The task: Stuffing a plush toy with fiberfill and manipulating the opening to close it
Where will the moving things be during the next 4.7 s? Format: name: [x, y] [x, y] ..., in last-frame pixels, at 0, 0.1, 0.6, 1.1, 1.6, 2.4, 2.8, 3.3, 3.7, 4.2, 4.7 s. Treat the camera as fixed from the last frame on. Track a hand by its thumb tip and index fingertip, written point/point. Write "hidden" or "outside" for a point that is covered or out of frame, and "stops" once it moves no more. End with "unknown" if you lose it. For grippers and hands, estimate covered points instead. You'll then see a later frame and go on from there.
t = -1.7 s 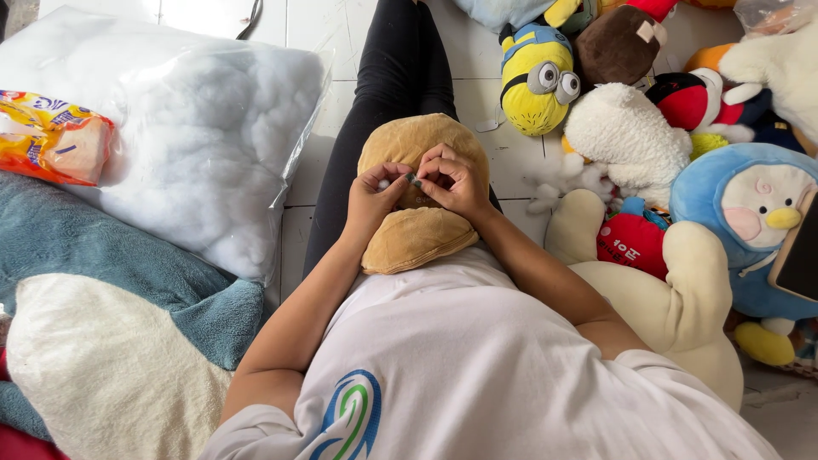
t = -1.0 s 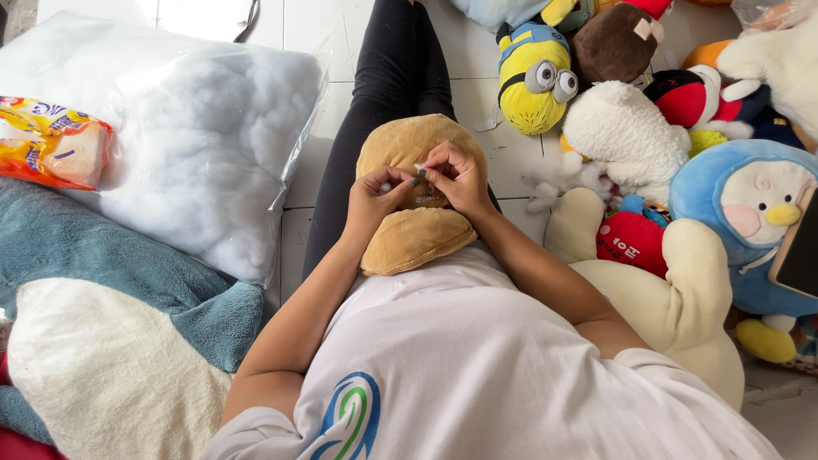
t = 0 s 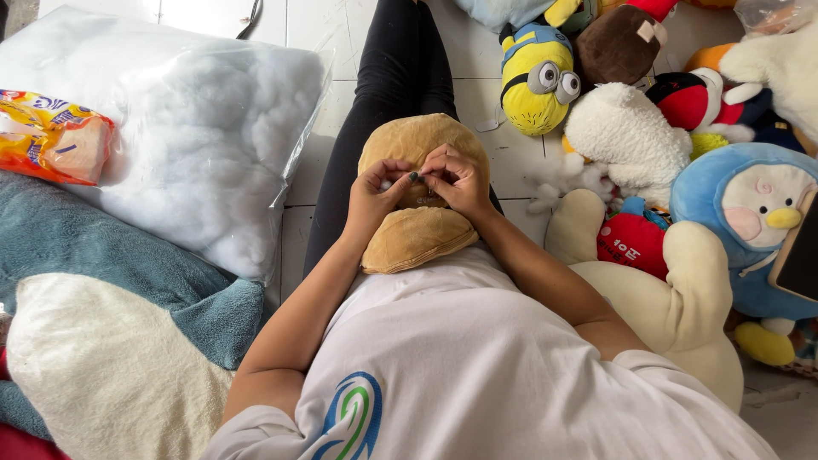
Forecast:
left hand: [415, 174]/[410, 163] [414, 172]/[415, 175] [413, 177]/[412, 169] [409, 178]/[399, 169] [411, 176]/[415, 166] [412, 180]/[415, 173] [412, 180]/[416, 175] [409, 183]/[411, 177] [413, 181]/[417, 178] stops

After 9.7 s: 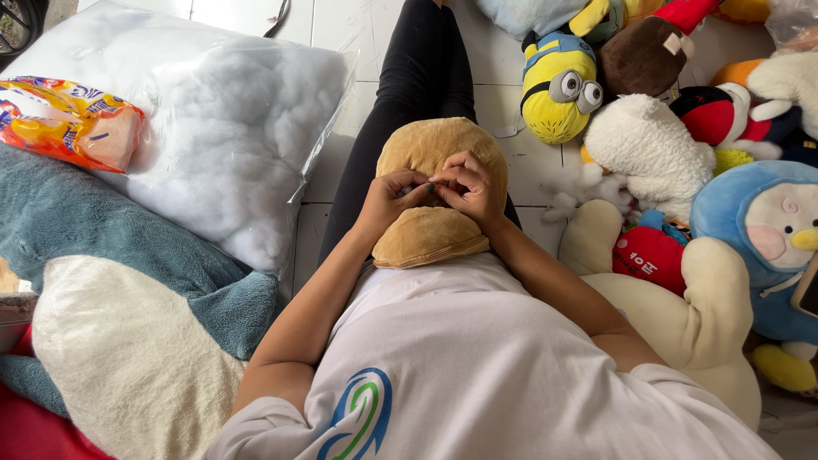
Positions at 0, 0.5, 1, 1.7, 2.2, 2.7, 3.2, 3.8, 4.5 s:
small tuft of white fiberfill: [431, 181] [432, 183] hidden hidden hidden hidden hidden hidden [434, 160]
left hand: [430, 188]/[433, 185] [428, 183]/[436, 175] [433, 196]/[440, 188] [438, 205]/[433, 194] [438, 214]/[428, 207] [453, 279]/[449, 268] [450, 251]/[442, 249] [457, 240]/[438, 246] [431, 169]/[433, 153]
right hand: [433, 184]/[435, 180] [435, 179]/[442, 179] [431, 190]/[448, 162] [428, 197]/[436, 178] [441, 177]/[442, 175] [445, 206]/[431, 205] [450, 233]/[438, 210] [446, 196]/[433, 190] [439, 169]/[437, 153]

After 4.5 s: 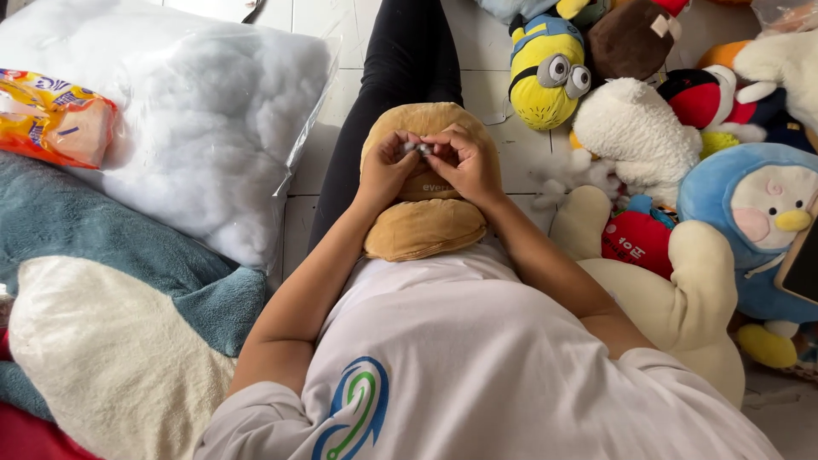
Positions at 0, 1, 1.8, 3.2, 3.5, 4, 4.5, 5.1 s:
right hand: [425, 156]/[423, 139] [430, 156]/[427, 151] [455, 135]/[454, 129] [436, 143]/[438, 139] [436, 143]/[436, 142] [429, 150]/[429, 131] [435, 143]/[436, 146] [436, 144]/[436, 145]

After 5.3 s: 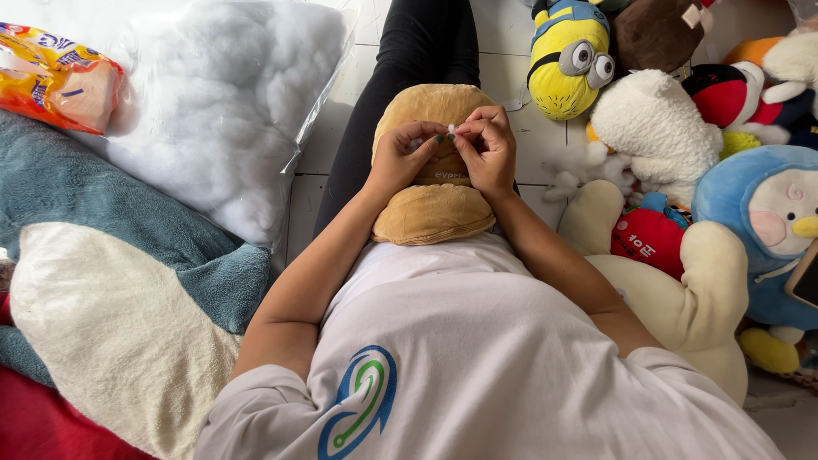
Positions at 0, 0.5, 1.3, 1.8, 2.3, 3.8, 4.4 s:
right hand: [453, 130]/[457, 131] [442, 134]/[442, 130] [447, 132]/[450, 130] [451, 130]/[458, 132] [439, 141]/[446, 140] [454, 135]/[453, 136] [453, 136]/[455, 139]

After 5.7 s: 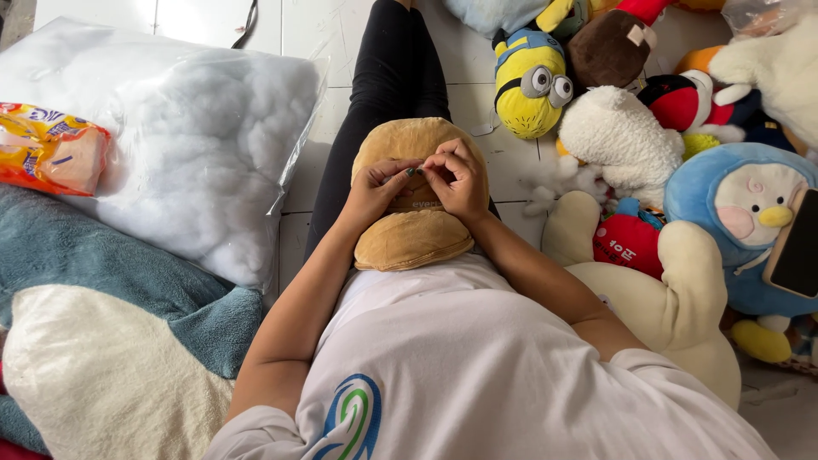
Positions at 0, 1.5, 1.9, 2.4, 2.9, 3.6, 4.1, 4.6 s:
left hand: [413, 171]/[418, 162] [416, 187]/[419, 170] [415, 175]/[419, 170] [414, 177]/[414, 177] [409, 168]/[418, 161] [417, 179]/[422, 172] [415, 175]/[421, 171] [428, 191]/[422, 174]

